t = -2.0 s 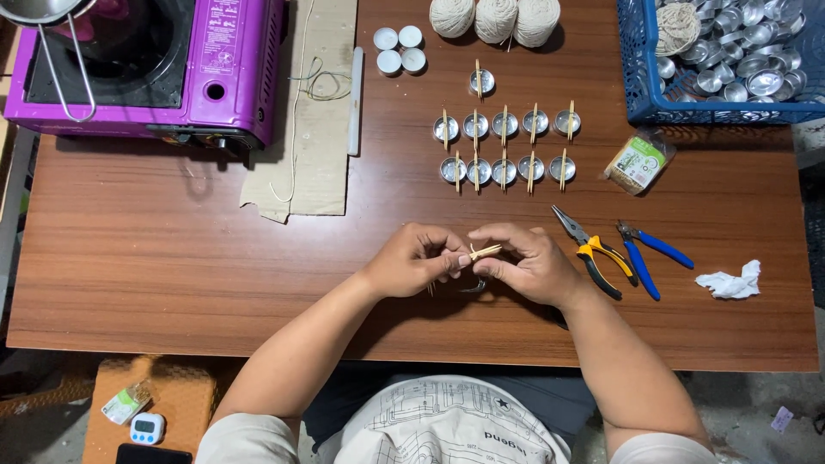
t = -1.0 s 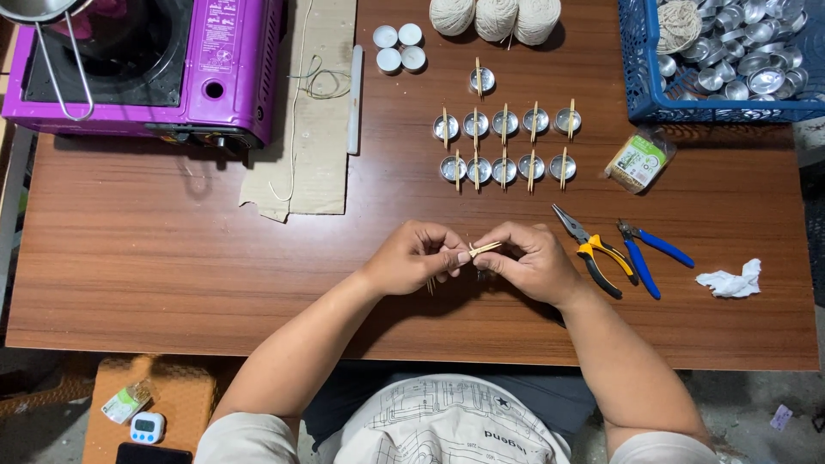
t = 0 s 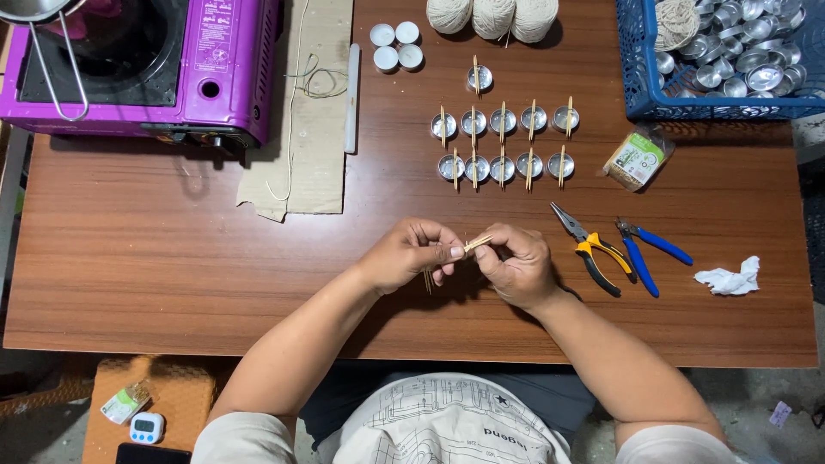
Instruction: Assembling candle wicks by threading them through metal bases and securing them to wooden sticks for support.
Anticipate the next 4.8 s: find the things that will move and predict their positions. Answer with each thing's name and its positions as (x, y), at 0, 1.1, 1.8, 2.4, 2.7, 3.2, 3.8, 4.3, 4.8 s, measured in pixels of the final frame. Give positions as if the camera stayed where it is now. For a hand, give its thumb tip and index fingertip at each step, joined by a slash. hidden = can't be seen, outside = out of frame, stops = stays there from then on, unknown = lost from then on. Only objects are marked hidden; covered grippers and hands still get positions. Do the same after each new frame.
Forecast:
wooden stick bundle with wick: (474, 244) (484, 241) (478, 238) (464, 227) (466, 230) (467, 229) (466, 228) (470, 230) (473, 234)
black-handled scissors: hidden hidden hidden (542, 286) (542, 286) (547, 275) (552, 283) (491, 304) (486, 296)
left hand: (464, 252)/(463, 254) (474, 249)/(477, 242) (472, 246)/(475, 238) (456, 237)/(462, 228) (459, 239)/(465, 233) (459, 239)/(465, 232) (460, 234)/(460, 222) (464, 239)/(471, 233) (466, 244)/(469, 235)
right hand: (473, 244)/(471, 248) (478, 240)/(477, 248) (474, 241)/(474, 247) (557, 270)/(564, 243) (555, 316)/(566, 276) (557, 302)/(573, 262) (544, 317)/(525, 272) (499, 341)/(465, 322) (496, 319)/(463, 311)

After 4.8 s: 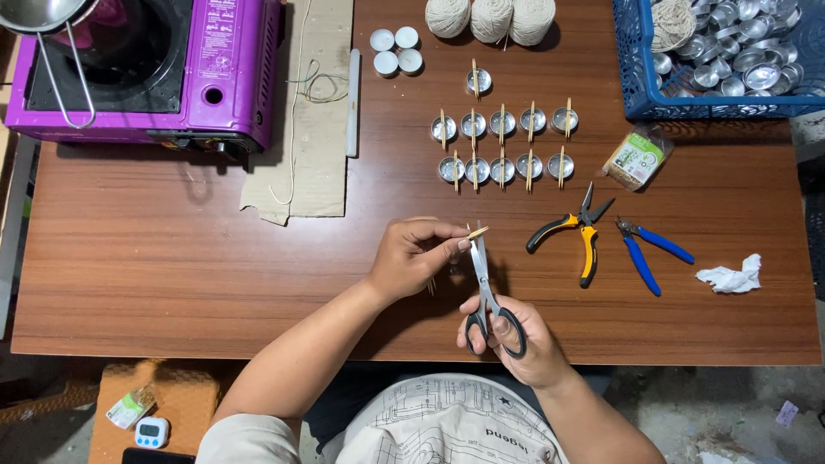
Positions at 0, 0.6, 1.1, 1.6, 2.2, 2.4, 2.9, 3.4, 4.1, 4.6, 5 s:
wooden stick bundle with wick: (473, 235) (475, 236) (475, 235) (459, 220) (456, 219) (456, 217) (455, 224) (454, 223) (452, 245) (459, 245) (463, 246)
black-handled scissors: (486, 296) (483, 297) (486, 296) (508, 296) (514, 292) (515, 294) (501, 289) stops
yellow and black needle-nose pliers: (581, 227) (581, 227) (581, 227) (581, 227) (581, 227) (581, 227) (580, 229) (588, 252) (505, 287) (498, 289) (500, 282)
left hand: (466, 245)/(469, 236) (466, 245)/(469, 236) (467, 244)/(471, 236) (451, 232)/(454, 224) (449, 230)/(453, 222) (447, 229)/(452, 221) (448, 230)/(450, 220) (447, 231)/(450, 221) (448, 253)/(451, 241) (454, 253)/(457, 242) (457, 254)/(461, 243)
right hand: (497, 319)/(464, 312) (486, 320)/(464, 313) (481, 313)/(467, 309) (510, 331)/(524, 304) (530, 324)/(529, 296) (535, 321)/(531, 291) (567, 252)/(596, 245) (595, 262)/(576, 250) (503, 310)/(521, 320) (496, 298)/(510, 313) (501, 291)/(513, 305)

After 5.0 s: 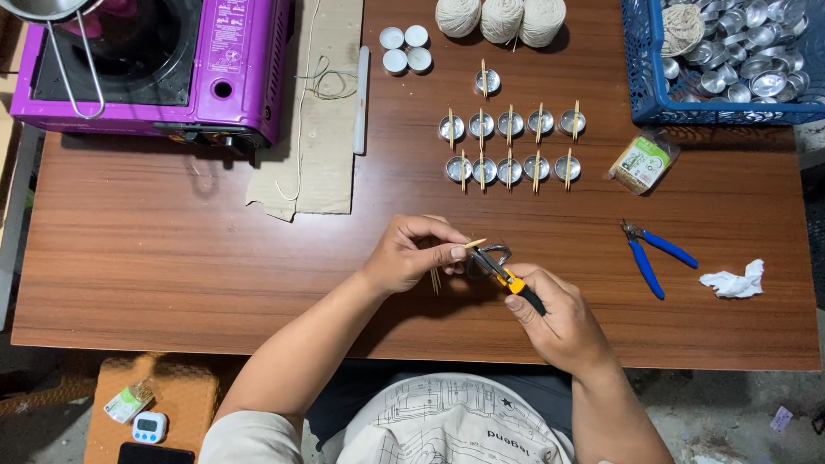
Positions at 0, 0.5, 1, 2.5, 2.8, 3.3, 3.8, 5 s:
yellow and black needle-nose pliers: (511, 281) (515, 277) (528, 273) (519, 266) stops
left hand: (465, 253)/(468, 242) (466, 252)/(470, 241) (466, 250)/(470, 239) (454, 244)/(458, 232) (454, 243)/(458, 232) (457, 245)/(461, 234) (459, 247)/(464, 234) (456, 238)/(460, 227)
right hand: (508, 291)/(520, 305) (508, 290)/(522, 299) (513, 282)/(534, 282) (524, 283)/(513, 296) (522, 286)/(519, 293) (505, 276)/(525, 276) stops

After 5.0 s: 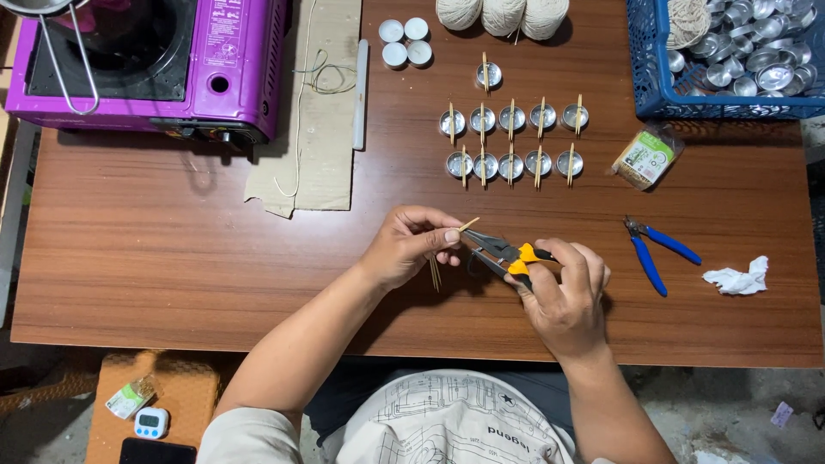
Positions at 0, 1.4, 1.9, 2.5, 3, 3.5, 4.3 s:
wooden stick bundle with wick: (465, 227) (478, 269) (468, 247) (466, 233) stops
yellow and black needle-nose pliers: (521, 259) (527, 295) (521, 296) (533, 267) (530, 264) (531, 258) (535, 260)
left hand: (456, 235)/(460, 223) (476, 272)/(478, 268) (463, 256)/(466, 248) (459, 244)/(462, 233) stops
right hand: (506, 271)/(530, 273) (534, 273)/(546, 308) (532, 290)/(515, 311) (520, 287)/(538, 277) (519, 284)/(536, 271) (519, 278)/(535, 269) (525, 278)/(542, 270)

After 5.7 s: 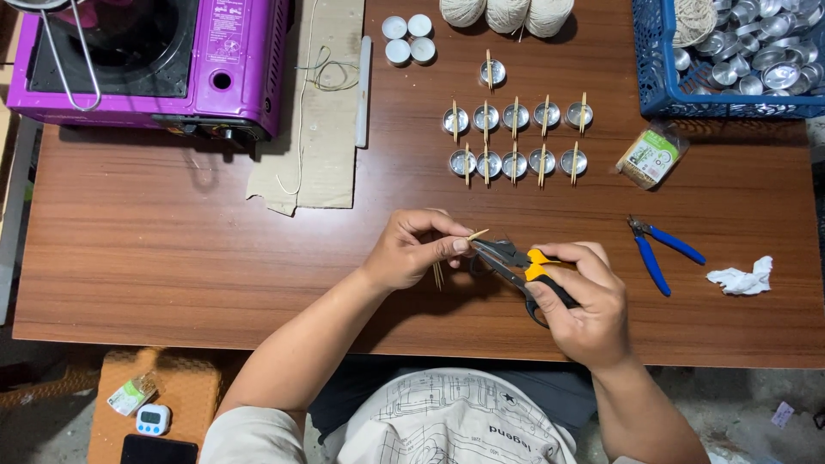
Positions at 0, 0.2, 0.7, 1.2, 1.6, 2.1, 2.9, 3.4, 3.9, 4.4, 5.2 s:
wooden stick bundle with wick: (474, 236) (475, 240) (472, 246) (466, 227) (468, 227) (469, 227) (470, 226) (471, 226) (471, 225) (471, 244) (436, 230)
yellow and black needle-nose pliers: (534, 264) (527, 271) (506, 293) (535, 266) (535, 265) (534, 262) (535, 262) (534, 265) (532, 267) (525, 271) (509, 329)
left hand: (468, 244)/(470, 233) (469, 248)/(471, 239) (465, 254)/(468, 244) (458, 239)/(461, 227) (459, 238)/(459, 225) (461, 236)/(462, 225) (463, 237)/(463, 226) (463, 236)/(463, 225) (464, 236)/(464, 225) (464, 253)/(464, 244) (429, 238)/(430, 235)
right hand: (530, 279)/(533, 276) (531, 282)/(522, 288) (524, 287)/(517, 316) (519, 282)/(535, 278) (519, 281)/(539, 277) (525, 279)/(541, 274) (525, 277)/(537, 275) (524, 280)/(541, 273) (522, 282)/(537, 279) (523, 287)/(522, 283) (526, 332)/(518, 353)

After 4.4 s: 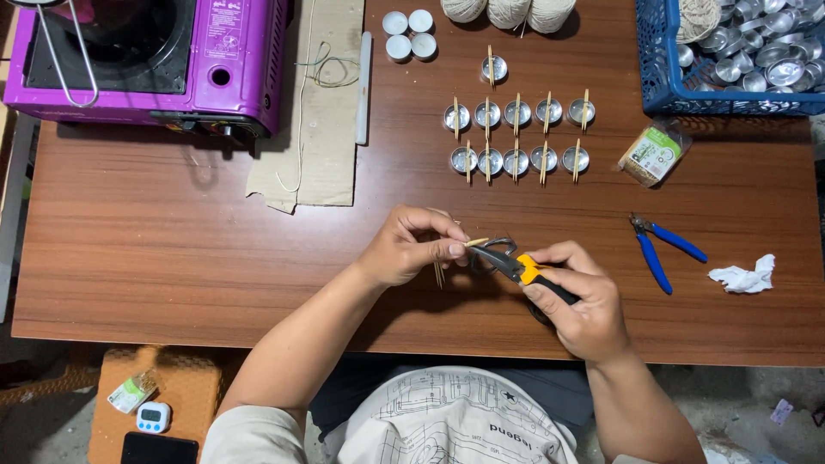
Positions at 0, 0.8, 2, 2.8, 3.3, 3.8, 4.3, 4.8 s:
wooden stick bundle with wick: (473, 242) (438, 229) (476, 232) (487, 238) (491, 232) (487, 226) (487, 229) (482, 223)
yellow and black needle-nose pliers: (527, 269) (511, 328) (578, 230) stops
left hand: (465, 251)/(466, 243) (430, 236)/(432, 234) (470, 247)/(456, 228) (482, 253)/(469, 248) (467, 243)/(466, 250) (486, 245)/(471, 231) (479, 242)/(478, 226) (477, 245)/(472, 222)
right hand: (525, 286)/(524, 282) (528, 331)/(520, 352) (474, 244)/(474, 216) (483, 237)/(483, 238) (482, 235)/(481, 239) (480, 235)/(470, 222) (488, 232)/(483, 235) (488, 227)/(488, 231)

